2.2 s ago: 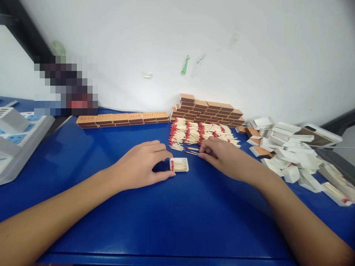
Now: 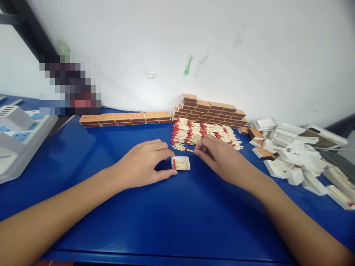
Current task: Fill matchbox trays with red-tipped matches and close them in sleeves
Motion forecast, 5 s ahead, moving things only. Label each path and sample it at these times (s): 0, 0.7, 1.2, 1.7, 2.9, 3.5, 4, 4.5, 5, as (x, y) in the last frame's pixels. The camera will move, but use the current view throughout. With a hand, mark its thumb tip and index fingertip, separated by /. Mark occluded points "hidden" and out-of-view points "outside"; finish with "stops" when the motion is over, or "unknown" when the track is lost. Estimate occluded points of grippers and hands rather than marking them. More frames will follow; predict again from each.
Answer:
red-tipped match: (191, 151) (179, 149) (178, 150) (177, 156) hidden hidden hidden hidden hidden
right hand: (198, 151)/(199, 155) (181, 147)/(178, 150) (183, 149)/(184, 151) (179, 157)/(182, 159) (188, 148)/(191, 151) (190, 151)/(193, 154) (191, 150)/(194, 154) (190, 150)/(191, 152) (186, 147)/(188, 149)

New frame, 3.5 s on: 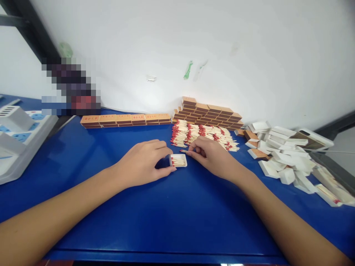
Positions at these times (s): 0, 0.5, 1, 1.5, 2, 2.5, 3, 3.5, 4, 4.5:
white matchbox tray: (178, 160) (178, 160) (178, 161) (179, 161) (179, 161) (177, 159) (180, 163) (182, 169) (183, 175) (181, 171)
red-tipped match: (185, 151) (186, 151) (186, 150) (181, 149) (182, 149) (178, 157) hidden hidden hidden hidden
red-tipped match: hidden hidden hidden hidden hidden hidden (174, 150) (174, 150) (177, 149) (190, 155)
left hand: (175, 167)/(171, 160) (175, 167)/(171, 159) (174, 167)/(171, 160) (174, 167)/(171, 159) (174, 168)/(171, 159) (173, 166)/(169, 159) (175, 170)/(173, 162) (178, 176)/(173, 169) (177, 181)/(174, 173) (176, 176)/(173, 169)
right hand: (189, 152)/(192, 155) (190, 151)/(193, 154) (190, 151)/(190, 153) (185, 149)/(187, 150) (187, 148)/(187, 150) (184, 158)/(184, 160) (186, 147)/(186, 150) (182, 150)/(184, 153) (174, 152)/(180, 153) (193, 151)/(196, 156)

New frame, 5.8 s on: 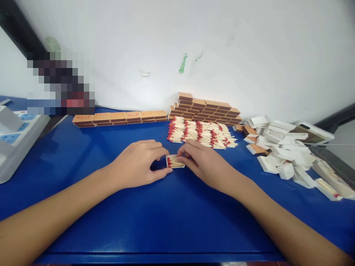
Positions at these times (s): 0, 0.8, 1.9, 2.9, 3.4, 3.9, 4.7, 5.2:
red-tipped match: hidden (190, 142) (176, 161) hidden hidden hidden hidden hidden
red-tipped match: hidden hidden hidden (185, 144) (186, 144) (187, 145) (176, 160) hidden
right hand: (180, 157)/(180, 160) (195, 142)/(193, 144) (181, 160)/(180, 163) (191, 144)/(193, 147) (191, 146)/(194, 149) (190, 148)/(195, 151) (181, 158)/(183, 160) (193, 145)/(195, 147)

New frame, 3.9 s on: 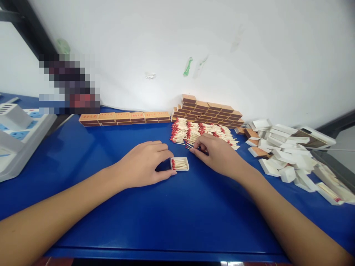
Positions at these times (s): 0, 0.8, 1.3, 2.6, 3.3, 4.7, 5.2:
red-tipped match: (190, 146) (180, 161) hidden hidden hidden hidden hidden
red-tipped match: hidden hidden (190, 145) (189, 147) (180, 158) hidden hidden
red-tipped match: hidden hidden hidden (180, 145) (180, 145) (178, 159) hidden
right hand: (193, 149)/(198, 152) (185, 159)/(186, 161) (196, 146)/(197, 148) (195, 147)/(197, 150) (187, 152)/(187, 155) (182, 160)/(184, 162) (186, 140)/(187, 142)

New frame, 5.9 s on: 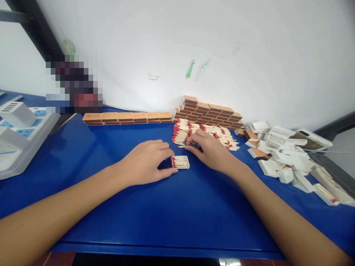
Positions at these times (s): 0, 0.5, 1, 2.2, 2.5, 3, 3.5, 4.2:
red-tipped match: (184, 147) (183, 153) (179, 158) hidden hidden hidden hidden hidden
red-tipped match: hidden hidden hidden (179, 144) (182, 149) (184, 150) (183, 151) (179, 158)
right hand: (188, 146)/(189, 148) (190, 152)/(191, 155) (183, 159)/(184, 161) (183, 145)/(184, 147) (188, 149)/(189, 151) (193, 148)/(193, 151) (188, 149)/(189, 153) (185, 158)/(184, 161)

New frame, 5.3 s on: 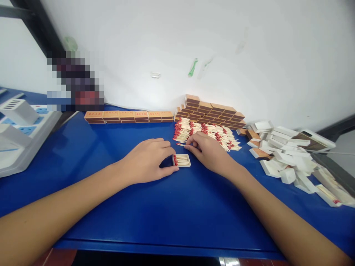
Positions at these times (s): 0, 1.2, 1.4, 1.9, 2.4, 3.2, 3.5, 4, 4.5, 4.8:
red-tipped match: (183, 145) (185, 148) (182, 156) (182, 158) (181, 158) hidden hidden hidden hidden hidden
right hand: (188, 146)/(190, 147) (190, 148)/(193, 153) (189, 158)/(192, 161) (187, 159)/(190, 163) (186, 158)/(190, 160) (183, 161)/(186, 159) (183, 157)/(186, 160) (183, 157)/(184, 159) (183, 158)/(181, 160) (185, 159)/(179, 161)

